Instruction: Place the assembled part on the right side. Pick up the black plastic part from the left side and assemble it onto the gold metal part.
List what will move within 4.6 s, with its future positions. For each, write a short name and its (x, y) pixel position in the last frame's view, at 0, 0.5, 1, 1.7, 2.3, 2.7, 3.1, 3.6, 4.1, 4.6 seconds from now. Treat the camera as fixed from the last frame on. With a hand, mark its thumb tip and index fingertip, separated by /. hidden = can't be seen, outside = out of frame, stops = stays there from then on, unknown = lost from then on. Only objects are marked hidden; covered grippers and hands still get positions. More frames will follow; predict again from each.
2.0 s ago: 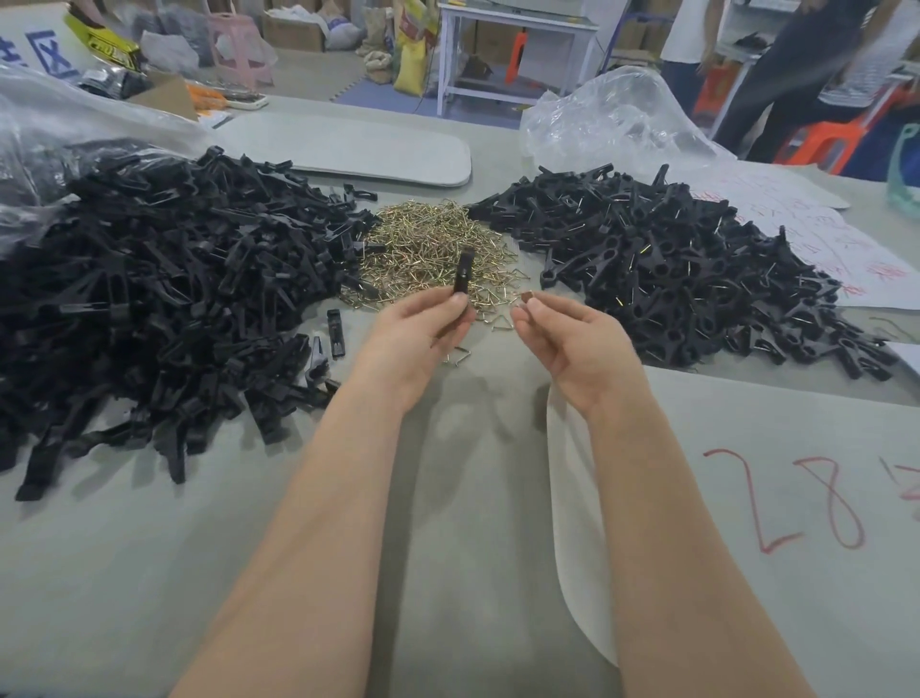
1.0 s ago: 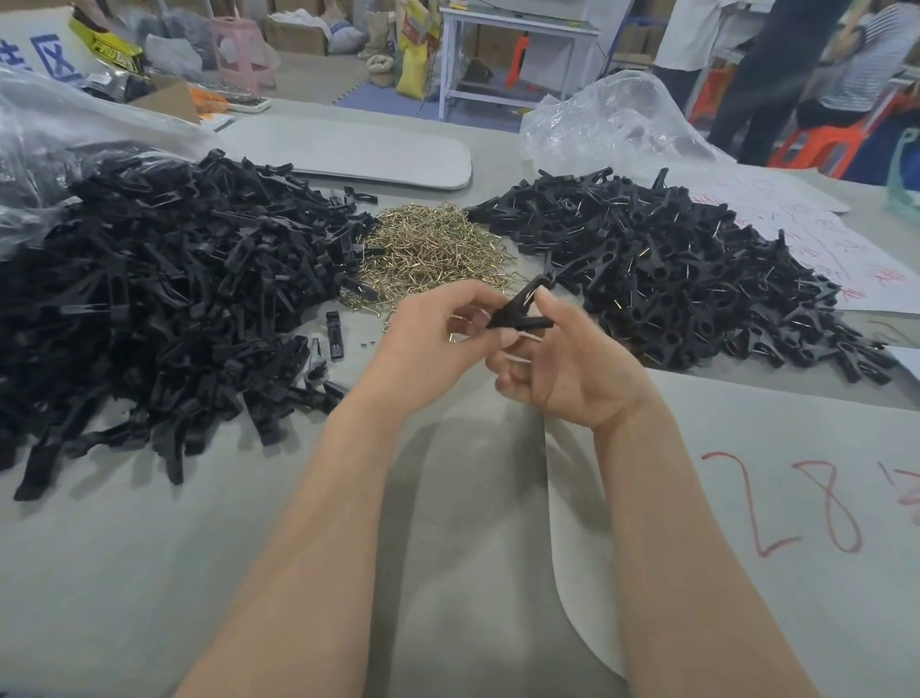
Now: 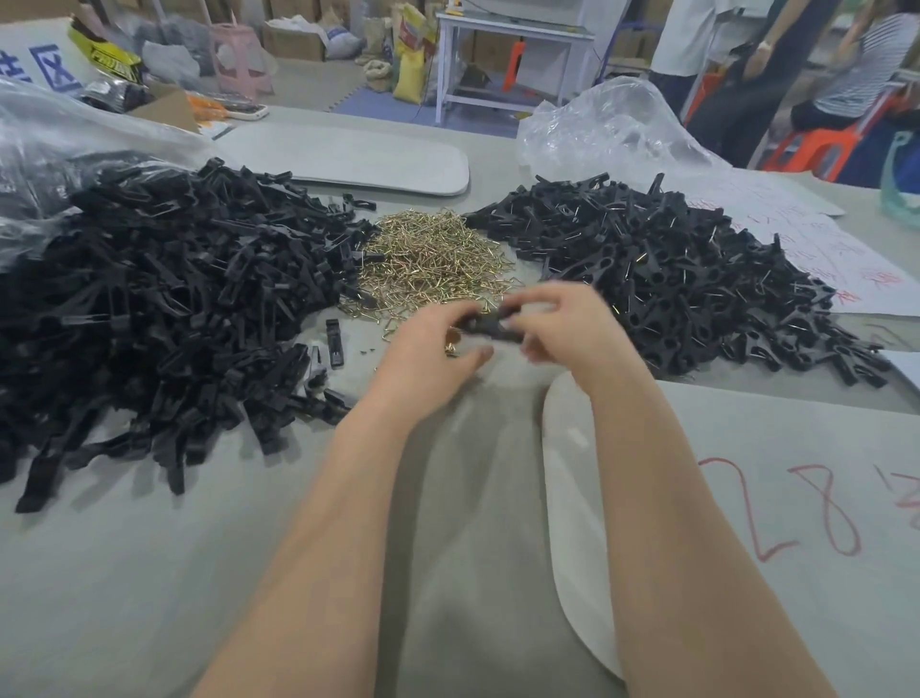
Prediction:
black plastic clip half: (333, 343) hidden hidden (380, 316) (514, 322) (506, 308) (482, 307) stops
black plastic clip half: hidden hidden hidden (308, 274) (468, 311) stops
left hand: (488, 344)/(484, 301) (308, 251)/(305, 229) (293, 262)/(295, 236) (314, 264)/(308, 240) (462, 318)/(467, 303) (474, 325)/(476, 310) (471, 320)/(470, 313) (473, 319)/(473, 309) stops
right hand: (515, 319)/(503, 301) (334, 368)/(329, 327) (361, 340)/(349, 334) (359, 313)/(367, 320) (508, 326)/(527, 276) (493, 311)/(516, 290) (495, 317)/(479, 289) (491, 313)/(486, 298) stops

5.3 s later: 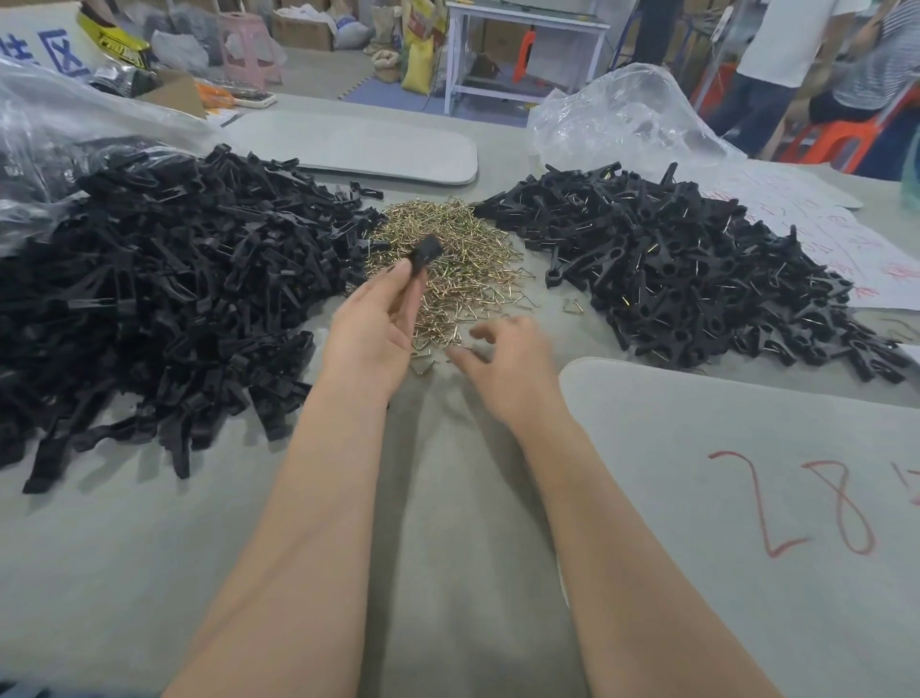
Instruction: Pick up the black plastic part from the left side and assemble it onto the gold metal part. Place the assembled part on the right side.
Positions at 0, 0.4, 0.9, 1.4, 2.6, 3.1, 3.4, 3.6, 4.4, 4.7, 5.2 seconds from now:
black plastic clip half: (428, 252) (428, 256) (495, 296) (511, 325) (511, 315) hidden hidden hidden hidden hidden hidden
black plastic clip half: (420, 256) (419, 255) (484, 283) (509, 310) (501, 302) hidden hidden hidden hidden hidden hidden
gold wire spring: hidden (477, 356) (544, 294) (524, 318) (514, 302) hidden hidden hidden hidden hidden hidden
black plastic clip half: (341, 384) (341, 384) (341, 384) (341, 384) (341, 384) (341, 384) (388, 332) (419, 297) (502, 297) (483, 296) (486, 291)
black plastic clip half: hidden hidden hidden hidden hidden hidden hidden (357, 248) (471, 301) stops
left hand: (414, 268)/(415, 265) (421, 272)/(420, 278) (487, 310)/(475, 294) (497, 327)/(501, 304) (513, 325)/(519, 302) (364, 234)/(361, 211) (331, 221)/(331, 192) (362, 233)/(354, 209) (475, 297)/(471, 290) (477, 303)/(478, 292) (477, 300)/(478, 296)
right hand: (451, 344)/(468, 334) (457, 354)/(471, 336) (547, 275)/(549, 279) (525, 307)/(526, 312) (530, 270)/(498, 311) (431, 288)/(457, 245) unknown

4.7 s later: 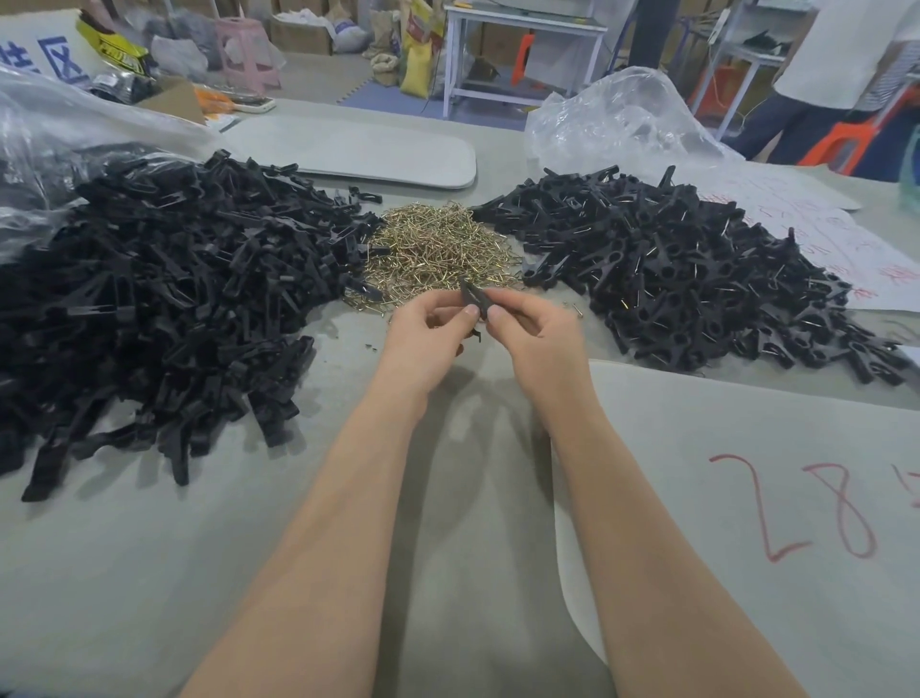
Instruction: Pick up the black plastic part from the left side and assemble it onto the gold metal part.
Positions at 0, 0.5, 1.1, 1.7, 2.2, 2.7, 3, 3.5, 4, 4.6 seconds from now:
black plastic clip half: (482, 301) (485, 295) (488, 296) (482, 292) (383, 286) (401, 286) (494, 296) (492, 301) (484, 328) (493, 336)
black plastic clip half: (470, 302) (466, 303) (469, 300) (474, 287) (379, 287) (396, 284) (489, 294) (484, 299) (481, 311) (491, 322)
gold wire spring: hidden hidden hidden hidden hidden (464, 315) (510, 311) (508, 314) (520, 325) (508, 335)
left hand: (476, 307)/(477, 297) (475, 305)/(477, 301) (475, 306)/(477, 301) (492, 299)/(500, 297) (359, 266)/(383, 278) (391, 266)/(396, 277) (495, 304)/(496, 312) (493, 316)/(493, 322) (469, 329)/(479, 311) (473, 334)/(486, 311)
right hand: (491, 310)/(478, 288) (492, 311)/(488, 298) (497, 309)/(494, 300) (492, 309)/(483, 293) (428, 349)/(442, 321) (466, 316)/(469, 310) (503, 314)/(506, 300) (503, 320)/(501, 309) (527, 315)/(530, 314) (518, 322)/(532, 311)

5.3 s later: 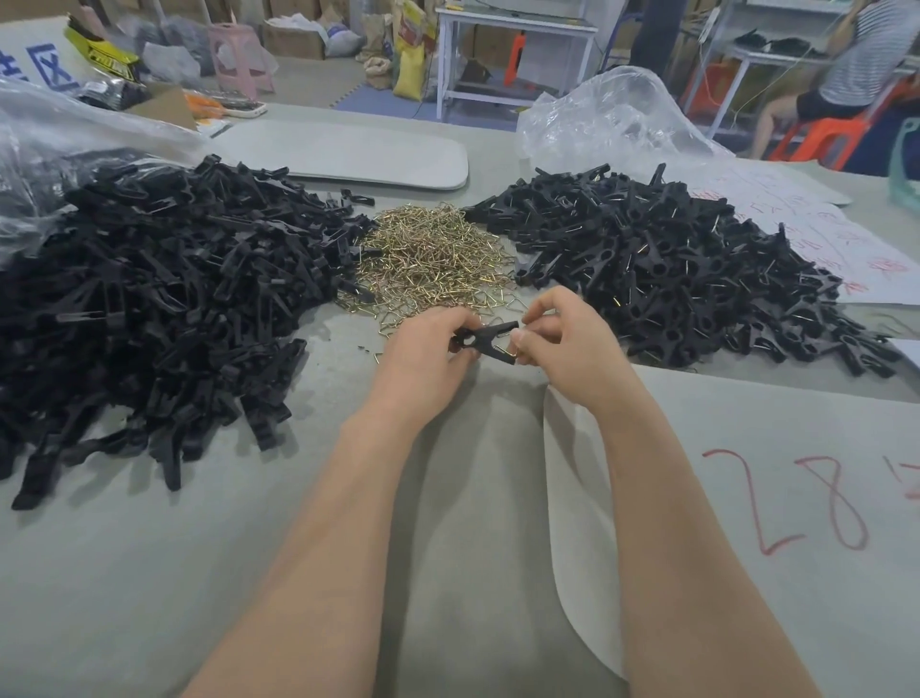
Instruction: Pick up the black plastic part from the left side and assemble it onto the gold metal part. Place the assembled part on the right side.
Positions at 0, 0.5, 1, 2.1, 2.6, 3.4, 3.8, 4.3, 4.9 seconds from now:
black plastic clip half: (490, 348) (490, 350) (513, 326) (527, 332) (528, 274) hidden hidden hidden hidden
black plastic clip half: (486, 334) (487, 336) (502, 313) (521, 316) (524, 264) hidden hidden hidden hidden
gold wire spring: (505, 343) (503, 344) (515, 313) hidden hidden hidden hidden hidden hidden
black plastic clip half: hidden hidden hidden hidden hidden hidden (449, 319) (497, 318) (465, 324)
left hand: (471, 349)/(482, 330) (475, 349)/(487, 332) (500, 338)/(503, 317) (524, 342)/(537, 302) (477, 321)/(454, 271) (273, 275)/(265, 254) (367, 278)/(374, 259) (391, 336)/(379, 321) (449, 310)/(454, 301)
right hand: (514, 332)/(526, 324) (509, 331)/(523, 321) (525, 307)/(488, 319) (528, 301)/(480, 317) (519, 265)/(532, 251) (293, 305)/(299, 304) (431, 294)/(418, 284) (504, 286)/(496, 288) (470, 305)/(464, 284)

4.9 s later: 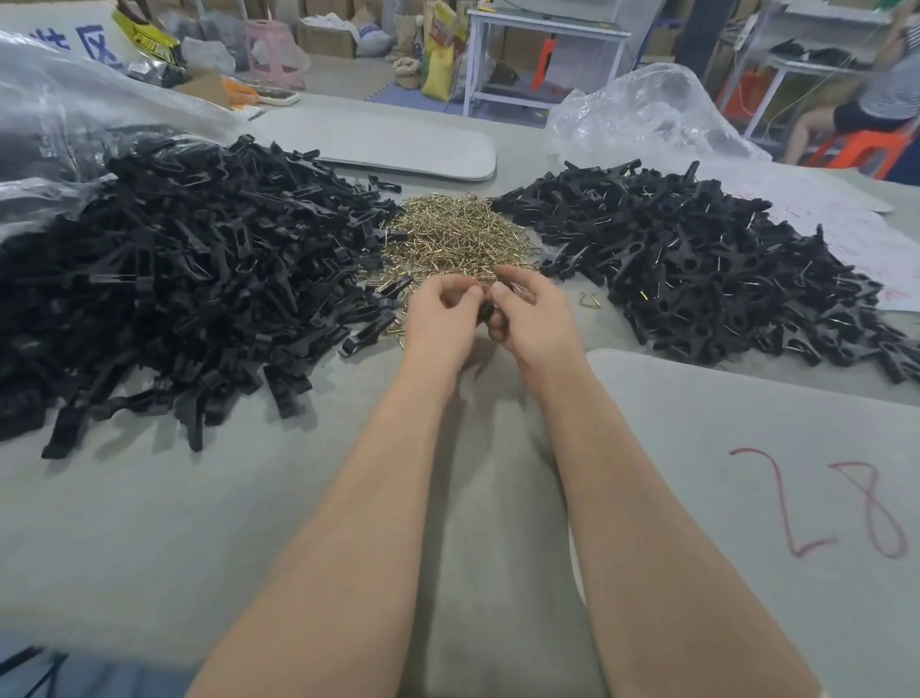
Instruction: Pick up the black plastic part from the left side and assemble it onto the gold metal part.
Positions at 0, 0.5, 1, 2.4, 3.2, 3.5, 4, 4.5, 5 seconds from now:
black plastic clip half: (489, 308) (528, 293) (497, 254) (502, 265) (499, 273) (471, 271) (470, 245) (462, 248) (445, 251)
black plastic clip half: (476, 302) (502, 283) (469, 264) (486, 264) (490, 267) (464, 265) (463, 243) (454, 247) (440, 248)
left hand: (473, 293)/(479, 284) (496, 295)/(506, 273) (481, 268)/(470, 268) (486, 273)/(487, 264) (493, 253)/(486, 264) (474, 263)/(472, 268) (461, 252)/(464, 263) (467, 261)/(471, 264) (460, 259)/(462, 264)
right hand: (494, 289)/(490, 268) (522, 281)/(520, 257) (503, 264)/(495, 253) (512, 275)/(508, 257) (506, 271)/(489, 262) (555, 289)/(566, 267) (528, 318)/(516, 303) (511, 312)/(512, 300) (489, 311)/(488, 299)

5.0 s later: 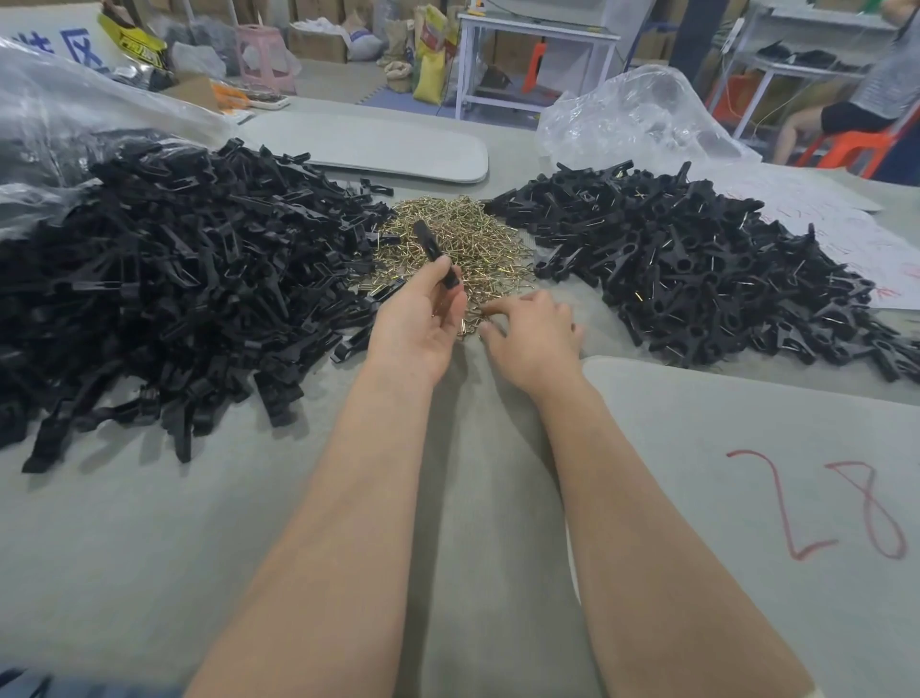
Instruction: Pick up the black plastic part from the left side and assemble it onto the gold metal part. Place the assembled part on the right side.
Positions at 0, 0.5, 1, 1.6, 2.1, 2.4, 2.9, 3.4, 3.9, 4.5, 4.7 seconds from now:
black plastic clip half: (438, 255) (443, 252) (501, 304) (516, 316) (539, 300) (535, 297) (531, 300) hidden hidden hidden hidden
black plastic clip half: (433, 252) (434, 251) (498, 288) (511, 300) (532, 287) (531, 280) (530, 281) hidden hidden hidden hidden
gold wire spring: (480, 319) (484, 316) (520, 291) (526, 306) hidden hidden hidden hidden hidden hidden hidden
left hand: (453, 263)/(455, 268) (456, 272)/(443, 268) (483, 306)/(489, 282) (500, 317)/(508, 299) (532, 312)/(525, 289) (533, 309)/(539, 277) (533, 314)/(534, 288) (433, 283)/(408, 242) (388, 293)/(386, 281) (398, 335)/(384, 313) (375, 344)/(390, 328)
right hand: (484, 314)/(482, 302) (483, 313)/(488, 304) (524, 284)/(531, 283) (520, 297)/(540, 292) (528, 267)/(494, 307) (520, 270)/(494, 306) (511, 275)/(488, 313) (632, 225)/(693, 245) (503, 278)/(497, 263) (483, 294)/(489, 283) (484, 298)/(494, 288)

